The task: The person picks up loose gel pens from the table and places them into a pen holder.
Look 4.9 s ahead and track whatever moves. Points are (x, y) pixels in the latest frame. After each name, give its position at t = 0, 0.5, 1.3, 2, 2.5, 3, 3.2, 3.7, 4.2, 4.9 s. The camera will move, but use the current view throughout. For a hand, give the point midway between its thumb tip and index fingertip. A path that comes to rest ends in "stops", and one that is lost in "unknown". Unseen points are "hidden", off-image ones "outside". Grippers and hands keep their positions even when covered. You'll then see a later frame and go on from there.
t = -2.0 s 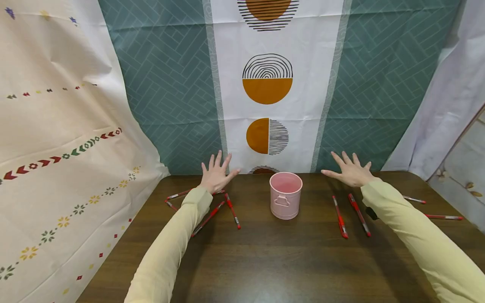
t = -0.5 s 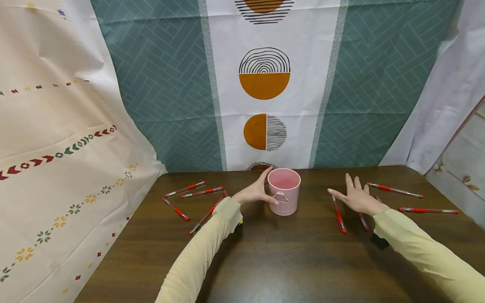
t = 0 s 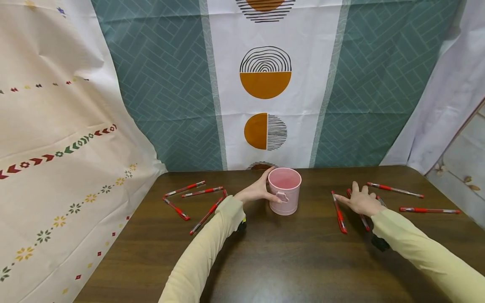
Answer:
red gel pen: (364, 219) (364, 219) (357, 210) (357, 209) (358, 209) (361, 194) (361, 189) (352, 179) (346, 170) (327, 157)

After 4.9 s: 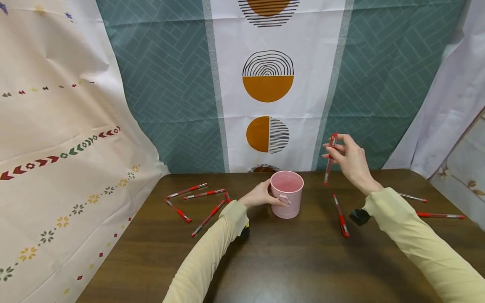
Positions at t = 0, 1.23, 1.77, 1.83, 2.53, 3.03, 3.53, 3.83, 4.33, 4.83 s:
red gel pen: (330, 160) (295, 163) (284, 170) (283, 171) (279, 178) (278, 183) (280, 184) (281, 184) (282, 187) (283, 188)
right hand: (328, 145) (292, 152) (281, 155) (279, 157) (274, 163) (273, 168) (273, 169) (273, 170) (274, 167) (280, 159)

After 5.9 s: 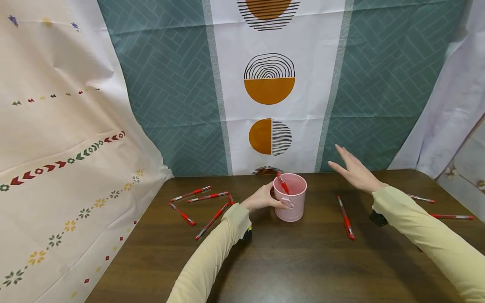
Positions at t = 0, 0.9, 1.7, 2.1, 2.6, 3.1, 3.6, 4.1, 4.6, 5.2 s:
red gel pen: (415, 198) (415, 198) (415, 198) (415, 198) (403, 198) (402, 199) (401, 197) (404, 188) (398, 184) (381, 180)
right hand: (333, 155) (372, 179) (378, 183) (377, 184) (377, 192) (381, 195) (385, 196) (391, 183) (382, 176) (361, 168)

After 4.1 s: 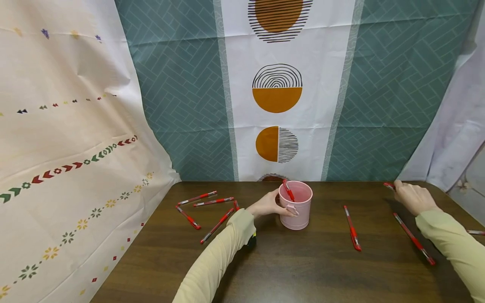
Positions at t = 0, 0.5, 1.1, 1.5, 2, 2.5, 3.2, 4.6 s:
red gel pen: (410, 197) (403, 193) (384, 187) (373, 182) (360, 178) (348, 173) (338, 170) (316, 162)
right hand: (399, 193) (389, 186) (368, 177) (359, 174) (348, 171) (338, 166) (331, 159) (312, 147)

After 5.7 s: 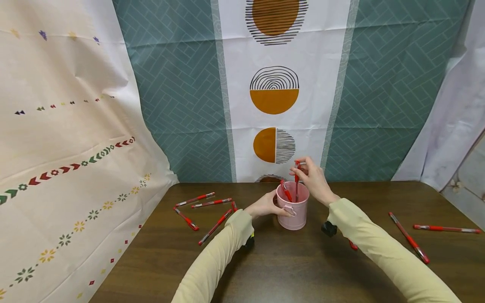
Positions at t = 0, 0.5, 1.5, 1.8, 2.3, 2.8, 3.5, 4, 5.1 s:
red gel pen: (297, 183) (294, 187) (291, 191) stops
right hand: (292, 168) (289, 172) (284, 176) (284, 176) (283, 177) (289, 168) (309, 163) (325, 164) (358, 175)

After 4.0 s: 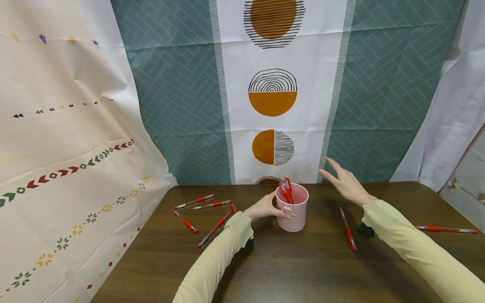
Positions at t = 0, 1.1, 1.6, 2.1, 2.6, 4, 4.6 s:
red gel pen: (445, 230) (445, 230) (445, 230) (445, 230) (445, 230) (432, 223) (433, 221)
right hand: (324, 165) (356, 176) (380, 182) (390, 197) (404, 207) (409, 214) (424, 221)

